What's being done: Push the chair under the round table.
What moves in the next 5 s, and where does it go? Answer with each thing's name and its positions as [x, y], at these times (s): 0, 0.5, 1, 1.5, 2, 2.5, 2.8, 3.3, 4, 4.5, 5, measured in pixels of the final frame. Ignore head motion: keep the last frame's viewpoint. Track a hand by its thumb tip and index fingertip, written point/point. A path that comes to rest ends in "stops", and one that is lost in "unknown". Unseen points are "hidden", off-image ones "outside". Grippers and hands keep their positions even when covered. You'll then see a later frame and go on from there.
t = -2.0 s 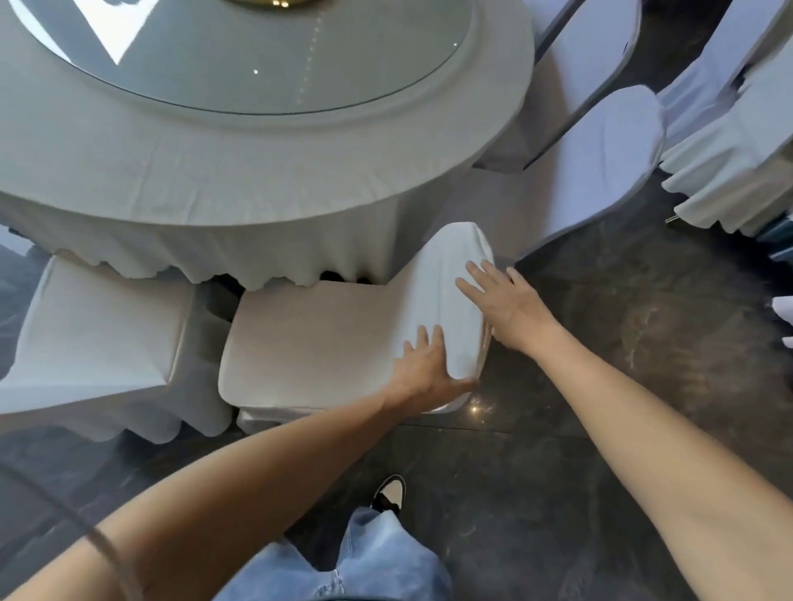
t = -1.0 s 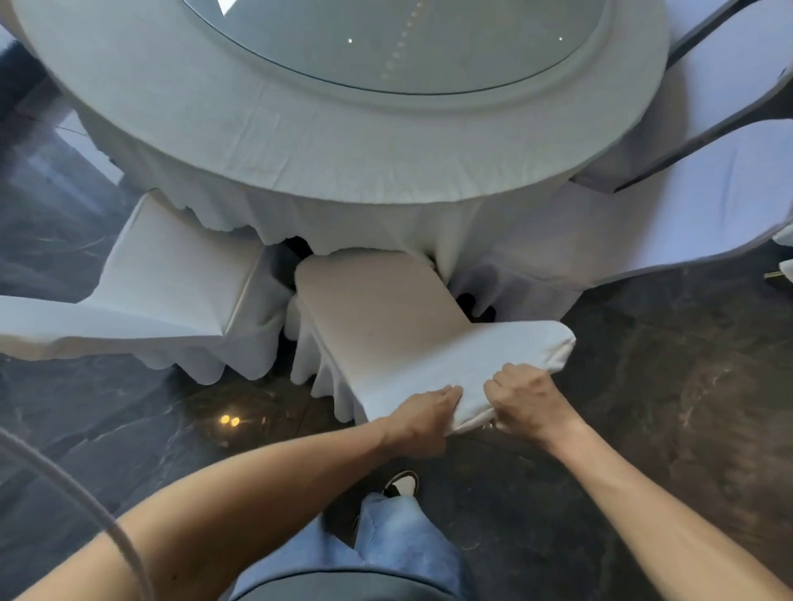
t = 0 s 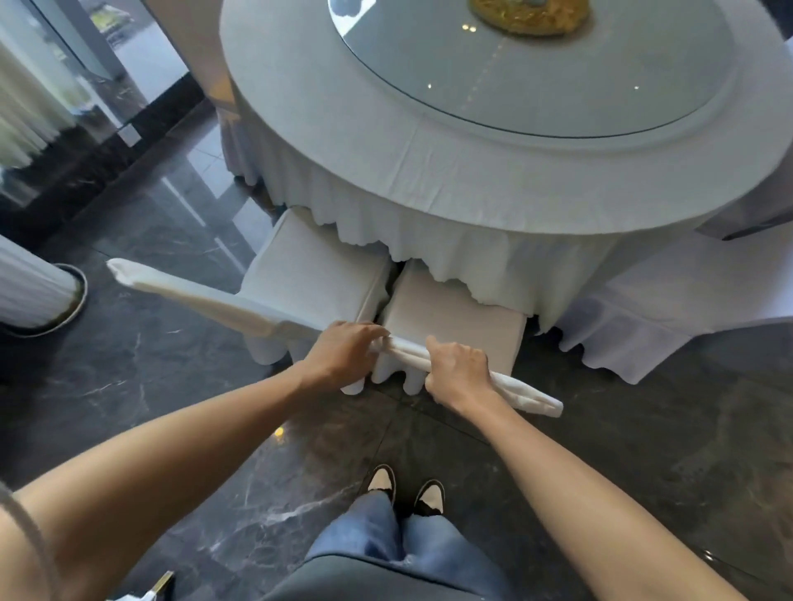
white covered banquet chair: [458, 337] [451, 338] [440, 344] [439, 348] [438, 345] [435, 346] [435, 343] [431, 344] [428, 345] [436, 362] [436, 362]
white covered banquet chair: [297, 297] [307, 294] [306, 286] [302, 288] [303, 281] [304, 281] [304, 280] [299, 281] [304, 273] stops
left hand: [375, 347]/[386, 330] [269, 326]/[282, 312] [260, 302]/[275, 301] [253, 305]/[258, 296] [252, 295]/[266, 293] [249, 302]/[261, 296] [247, 299]/[259, 295] [239, 297]/[249, 289] [354, 360]/[373, 341] [509, 403]/[515, 380] [724, 342]/[712, 327]
right hand: [439, 370]/[432, 354] [400, 356]/[401, 341] [374, 354]/[375, 344] [379, 361]/[381, 353] [372, 353]/[374, 346] [369, 354]/[370, 351] [369, 355]/[368, 349] [354, 350]/[354, 344] [410, 394]/[409, 373] [615, 468]/[596, 442] outside

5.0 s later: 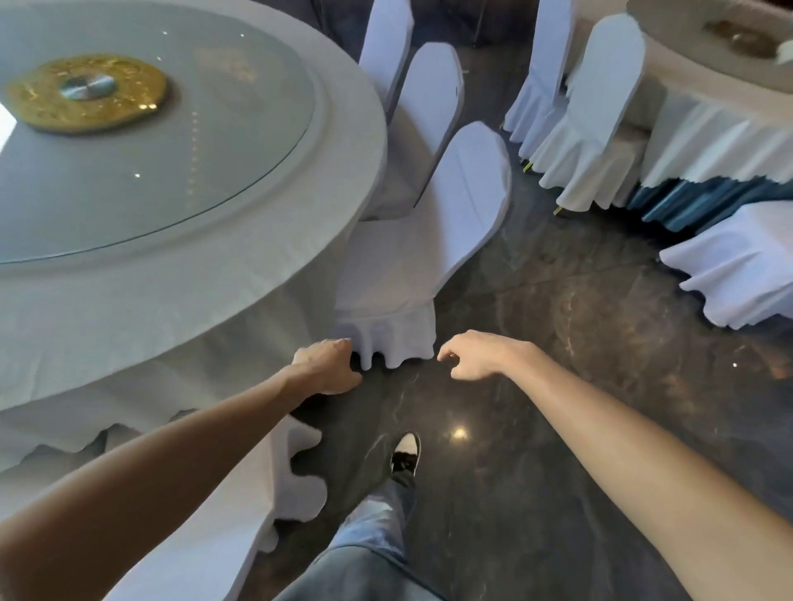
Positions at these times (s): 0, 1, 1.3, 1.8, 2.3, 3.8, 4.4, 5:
white covered banquet chair: [421, 248] [408, 247] [403, 249] [401, 251] [407, 255] [414, 260] stops
left hand: [356, 375]/[352, 359] [516, 122]/[484, 111] [491, 112]/[460, 107] [470, 108]/[446, 119] [478, 138]/[471, 142] [481, 133]/[476, 136] [485, 133]/[477, 136] [465, 85]/[458, 90]
right hand: [460, 368]/[437, 357] [528, 97]/[508, 79] [499, 82]/[480, 65] [472, 85]/[457, 89] [462, 83]/[455, 88] [461, 89]/[457, 96] [462, 93]/[458, 96] [459, 74]/[454, 73]

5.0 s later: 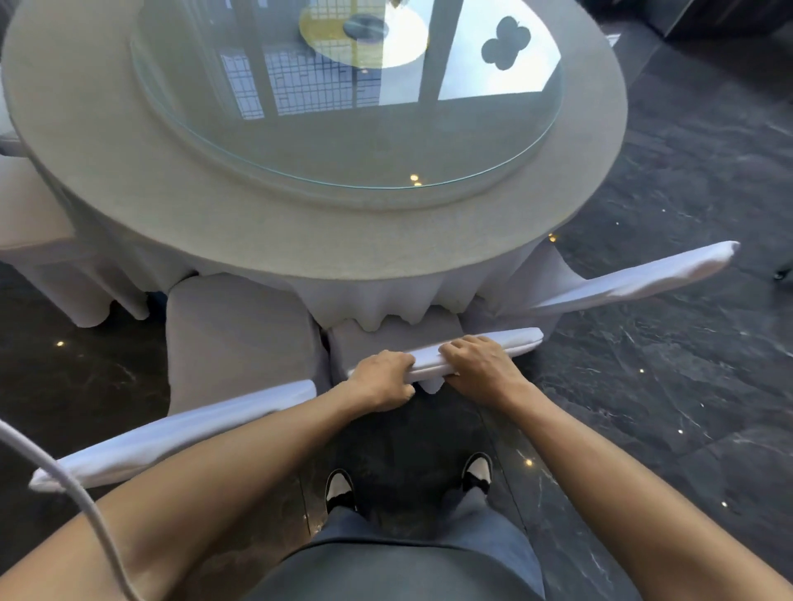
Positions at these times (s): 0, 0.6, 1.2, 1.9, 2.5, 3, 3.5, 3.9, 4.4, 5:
white covered banquet chair: [235, 372] [235, 372] [235, 372] [235, 372] [235, 372] [235, 372] [246, 368] [247, 366] [252, 372] [394, 312]
white covered banquet chair: [415, 347] [450, 346] [459, 341] [462, 340] [462, 341] [463, 346] [427, 353] [421, 352] [430, 350] [511, 346]
white covered banquet chair: [570, 291] [570, 291] [566, 300] [551, 311] [534, 312] stops
left hand: [408, 385]/[406, 374] [514, 358]/[510, 348] [512, 348]/[508, 340] [517, 346]/[513, 338] [514, 344]/[511, 336] [468, 362]/[455, 358] [296, 406]/[291, 385] [274, 416]/[278, 407] [327, 396]/[320, 389] [572, 305]/[556, 294]
right hand: [453, 375]/[455, 366] [622, 308]/[607, 283] [639, 306]/[632, 304] [639, 319]/[628, 318] [631, 321]/[625, 319] [537, 351]/[518, 317] [464, 367]/[454, 355] [432, 372]/[426, 368] [427, 378]/[436, 370] [678, 304]/[662, 292]

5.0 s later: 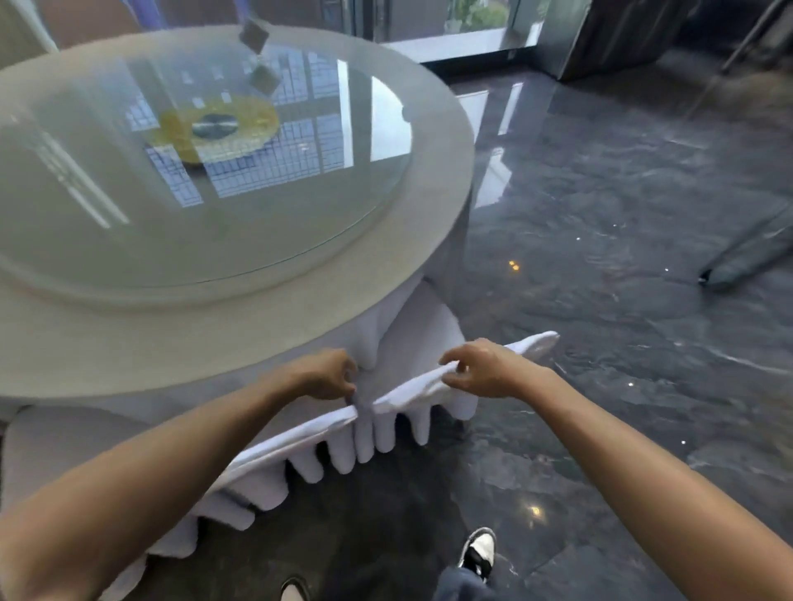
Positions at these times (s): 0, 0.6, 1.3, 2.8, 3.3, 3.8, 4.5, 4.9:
left hand: [351, 391]/[347, 377] [555, 260]/[530, 250] [572, 161]/[552, 158] outside outside outside outside outside
right hand: [445, 376]/[443, 361] [611, 268]/[601, 247] [600, 162]/[593, 151] outside outside outside outside outside

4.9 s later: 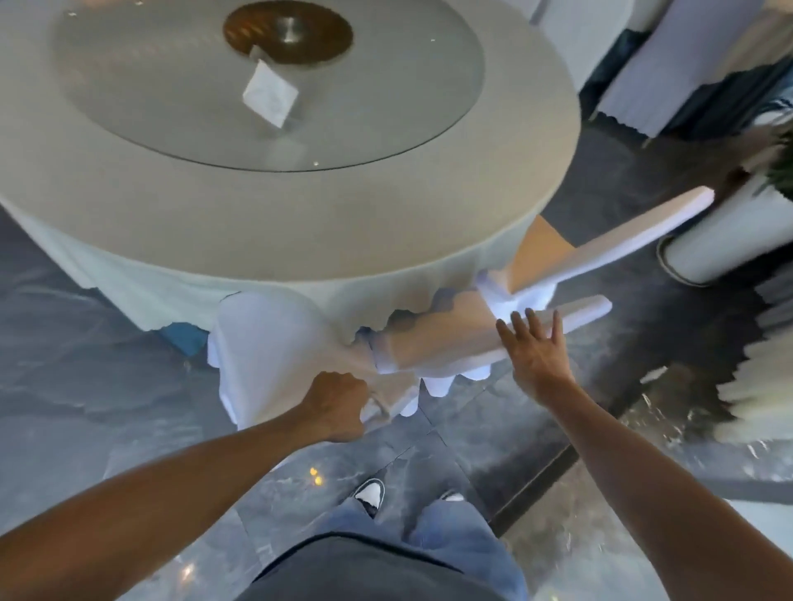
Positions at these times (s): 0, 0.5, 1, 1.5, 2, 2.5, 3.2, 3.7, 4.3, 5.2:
white covered banquet chair: [297, 372] [310, 383] [324, 385] [317, 385] [318, 391] stops
white covered banquet chair: [452, 341] [473, 334] [477, 329] [474, 330] [480, 326] [504, 312] [526, 303] [536, 297] [543, 279] [540, 279]
white covered banquet chair: [551, 260] [551, 260] [551, 260] [551, 260] [551, 260] [551, 260] [584, 244] [583, 243] [579, 238] [565, 246]
left hand: [362, 416]/[348, 414] [405, 409]/[399, 401] [418, 408]/[419, 386] [391, 417]/[400, 399] [482, 376]/[468, 338] [577, 304]/[562, 283] [600, 279]/[584, 276] [601, 272]/[586, 268] [597, 255]/[588, 251] [582, 257]/[577, 254]
right hand: [527, 365]/[511, 331] [548, 331]/[539, 325] [549, 316]/[533, 308] [531, 323]/[522, 320] [557, 322]/[533, 310] [639, 260]/[627, 224] [657, 227]/[645, 227] [671, 216]/[656, 219] [664, 213]/[656, 216] [654, 217]/[641, 220]

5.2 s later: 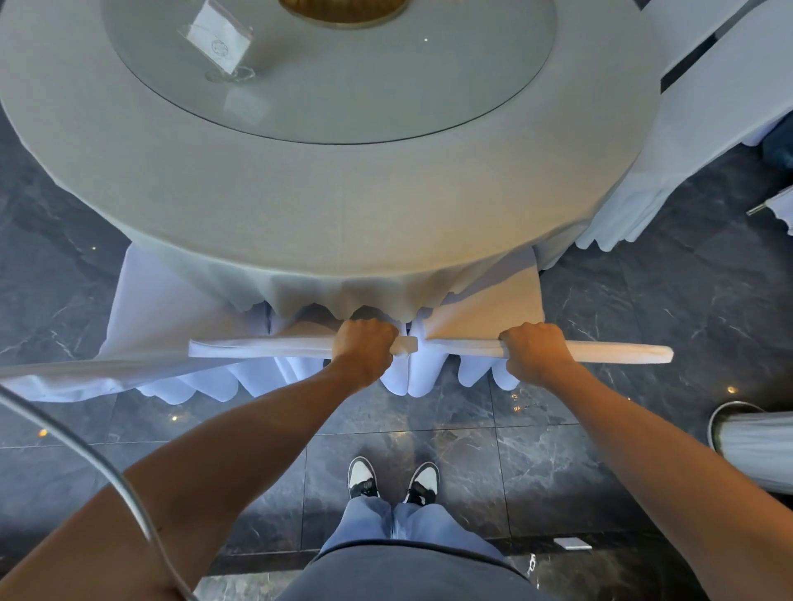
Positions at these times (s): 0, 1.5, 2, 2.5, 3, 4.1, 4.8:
white covered banquet chair: [167, 335] [167, 335] [155, 327] [131, 329] [101, 322] [343, 403] hidden
white covered banquet chair: [328, 344] [338, 335] [368, 331] [376, 344] [376, 344] [376, 344] hidden
left hand: [378, 346]/[383, 341] [251, 354]/[259, 335] [99, 396]/[116, 359] [34, 372]/[55, 366] [43, 376]/[44, 369] [641, 355]/[623, 315] [697, 244]/[674, 239]
right hand: [518, 351]/[508, 346] [336, 357]/[338, 337] [177, 379]/[192, 354] [117, 379]/[120, 370] [119, 369]/[138, 359] [680, 391]/[696, 364] [747, 269]/[744, 269]

